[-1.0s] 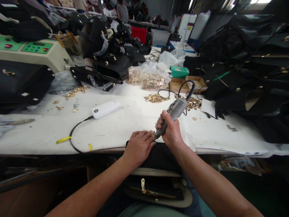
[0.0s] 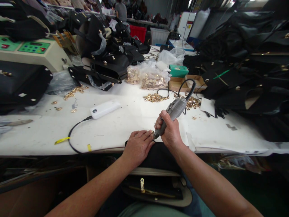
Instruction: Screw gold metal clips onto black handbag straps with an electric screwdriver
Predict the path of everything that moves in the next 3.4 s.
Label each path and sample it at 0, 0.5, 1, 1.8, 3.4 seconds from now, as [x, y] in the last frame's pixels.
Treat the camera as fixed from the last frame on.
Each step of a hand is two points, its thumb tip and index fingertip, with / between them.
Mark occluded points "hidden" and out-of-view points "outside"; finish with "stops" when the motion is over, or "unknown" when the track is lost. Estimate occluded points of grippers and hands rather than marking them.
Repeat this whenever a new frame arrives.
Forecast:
grey electric screwdriver: [170, 117] [172, 117] [171, 118] [171, 115] [157, 103]
black handbag with gold zipper: [157, 171] [157, 171] [157, 171] [157, 171] [155, 154]
left hand: [153, 143]/[155, 136] [153, 143]/[155, 137] [153, 143]/[155, 137] [154, 144]/[152, 128] [147, 143]/[147, 140]
right hand: [163, 111]/[162, 119] [164, 111]/[163, 119] [162, 114]/[162, 123] [161, 111]/[161, 120] [144, 109]/[147, 109]

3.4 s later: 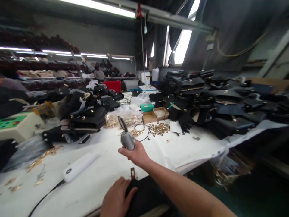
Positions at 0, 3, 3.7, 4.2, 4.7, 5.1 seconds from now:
grey electric screwdriver: [128, 143] [133, 163] [133, 163] [131, 162] [153, 154] [146, 150]
black handbag with beige lining: [88, 119] [93, 124] [107, 212] outside outside [122, 202]
left hand: [132, 188]/[132, 184] [105, 183]/[107, 191] outside/[61, 205] unknown
right hand: [118, 151]/[123, 150] [88, 115]/[89, 117] unknown

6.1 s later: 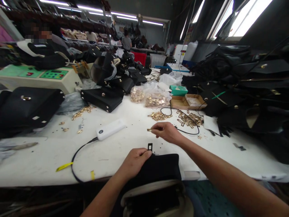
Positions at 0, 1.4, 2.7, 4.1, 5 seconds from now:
black handbag with beige lining: [154, 184] [161, 187] [159, 175] [161, 186] outside
gold metal clip: [149, 130] [155, 144] [155, 143] [156, 143] [172, 193]
left hand: [153, 152]/[145, 162] [156, 147]/[156, 145] [157, 146]/[157, 142] [155, 143]/[157, 144] [178, 216]/[177, 215]
right hand: [152, 131]/[151, 132] [158, 145]/[155, 145] [158, 145]/[155, 146] [160, 143]/[155, 142] [174, 190]/[170, 187]

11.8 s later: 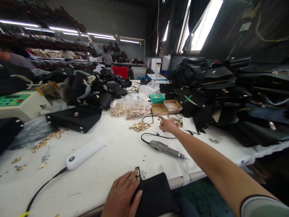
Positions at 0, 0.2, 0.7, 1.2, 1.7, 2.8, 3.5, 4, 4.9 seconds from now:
grey electric screwdriver: [167, 150] [167, 150] [167, 150] [167, 150] [167, 150] [167, 150] [171, 135] [195, 122] [178, 131]
black handbag with beige lining: [151, 199] [149, 209] outside outside outside [146, 216] [150, 199] [154, 197] [150, 213]
gold rectangular backing plate: hidden [161, 120] [137, 172] [139, 176] [139, 172] [138, 170] [138, 169] [139, 168] [139, 170]
right hand: [161, 128]/[162, 128] [159, 124]/[160, 123] [138, 170]/[138, 168] [138, 170]/[138, 170] [140, 168]/[137, 168] [140, 168]/[139, 171] [171, 138]/[169, 137] [187, 118]/[189, 121] [171, 125]/[172, 130]

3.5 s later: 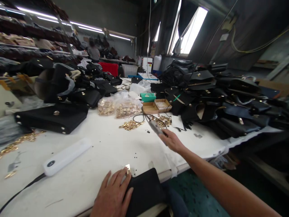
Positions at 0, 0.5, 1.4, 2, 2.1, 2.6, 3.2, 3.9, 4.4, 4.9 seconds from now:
grey electric screwdriver: [161, 133] [182, 120] [166, 129] [142, 150] [141, 150] [140, 150] [138, 142] [131, 145] [130, 145] [137, 143]
black handbag with beige lining: [140, 196] [144, 194] [140, 210] outside outside outside outside outside outside outside
left hand: [129, 187]/[133, 173] [131, 187]/[134, 173] [132, 186]/[133, 173] [134, 187]/[133, 177] [134, 187]/[133, 177] [133, 188]/[134, 176] stops
right hand: [160, 135]/[159, 135] [175, 116]/[177, 120] [161, 123]/[162, 128] [134, 146]/[136, 153] [133, 147]/[136, 154] [132, 148]/[134, 156] [127, 144]/[130, 151] [118, 150]/[123, 156] [119, 151]/[123, 159] [124, 147]/[129, 153]

